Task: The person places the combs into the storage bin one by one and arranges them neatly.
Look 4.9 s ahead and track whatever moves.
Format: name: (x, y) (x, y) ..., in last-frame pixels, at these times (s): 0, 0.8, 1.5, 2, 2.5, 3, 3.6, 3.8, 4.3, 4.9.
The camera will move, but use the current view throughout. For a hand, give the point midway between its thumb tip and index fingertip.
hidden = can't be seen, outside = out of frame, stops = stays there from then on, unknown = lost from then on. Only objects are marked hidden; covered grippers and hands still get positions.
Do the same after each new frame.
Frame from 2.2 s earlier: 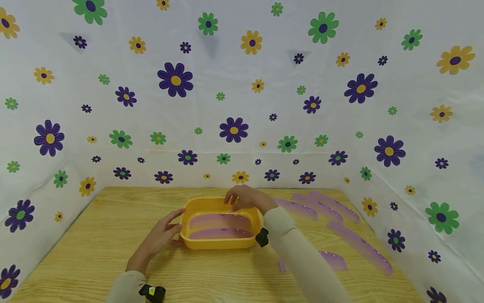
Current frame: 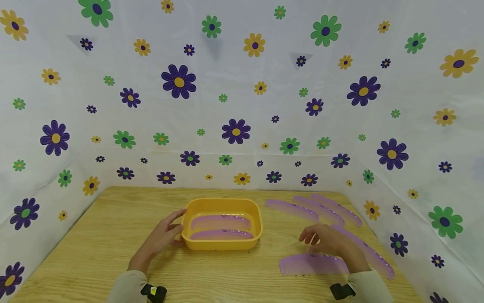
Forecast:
translucent purple comb: (314, 264) (314, 264) (312, 263) (312, 262) (307, 245) (291, 226) (273, 220) (266, 219) (255, 219) (244, 220)
right hand: (303, 244) (306, 252) (310, 255) (311, 252) (304, 236) (289, 218) (270, 212) (266, 211) (255, 210) (244, 212)

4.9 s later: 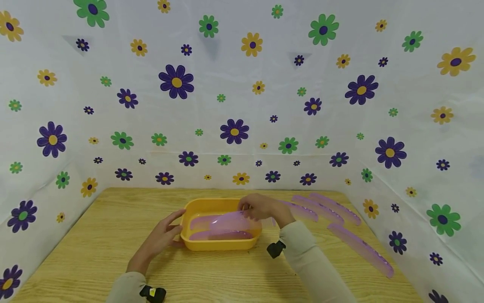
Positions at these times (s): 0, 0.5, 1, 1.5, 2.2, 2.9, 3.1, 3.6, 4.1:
translucent purple comb: (242, 221) (231, 223) (226, 225) (222, 226) (221, 227) (221, 230) (221, 231) stops
right hand: (243, 212) (235, 213) (229, 214) (227, 217) (226, 222) (226, 223) stops

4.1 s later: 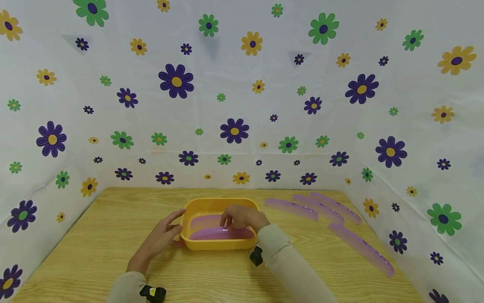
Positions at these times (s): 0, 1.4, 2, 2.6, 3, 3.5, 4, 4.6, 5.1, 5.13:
right hand: (227, 226) (235, 219) (250, 216) (266, 218) (279, 220) (292, 222) (302, 225) (317, 228) (328, 229) (329, 229)

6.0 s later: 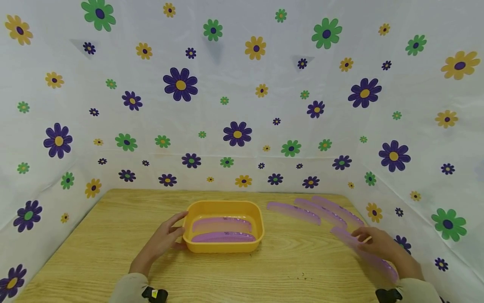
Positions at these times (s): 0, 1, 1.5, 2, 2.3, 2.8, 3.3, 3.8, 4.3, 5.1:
translucent purple comb: (364, 252) (363, 252) (363, 252) (364, 251) (361, 248) (354, 240) (346, 232) (337, 227) (328, 222) (311, 216)
right hand: (352, 238) (360, 245) (358, 246) (363, 241) (361, 236) (353, 227) (344, 222) (336, 217) (327, 212) (310, 207)

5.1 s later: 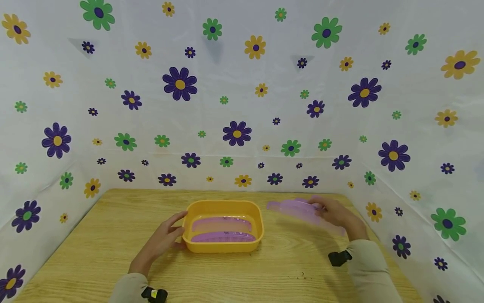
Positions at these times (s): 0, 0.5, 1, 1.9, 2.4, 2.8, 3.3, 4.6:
translucent purple comb: (311, 215) (301, 213) (292, 211) (266, 206) (250, 207) (239, 210) (229, 213) (223, 223)
right hand: (310, 207) (299, 204) (291, 202) (265, 196) (250, 198) (239, 200) (230, 204) (227, 213)

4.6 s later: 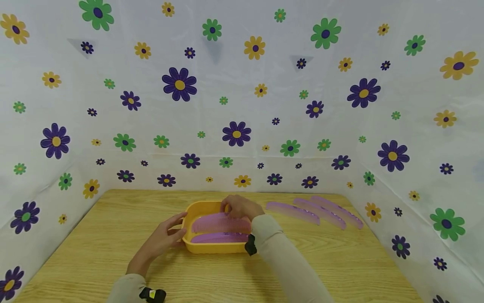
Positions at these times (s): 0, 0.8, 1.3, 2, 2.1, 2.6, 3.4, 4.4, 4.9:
right hand: (227, 214) (228, 214) (231, 213) (248, 202) (253, 201) (270, 203) (288, 204) (291, 211) (294, 207)

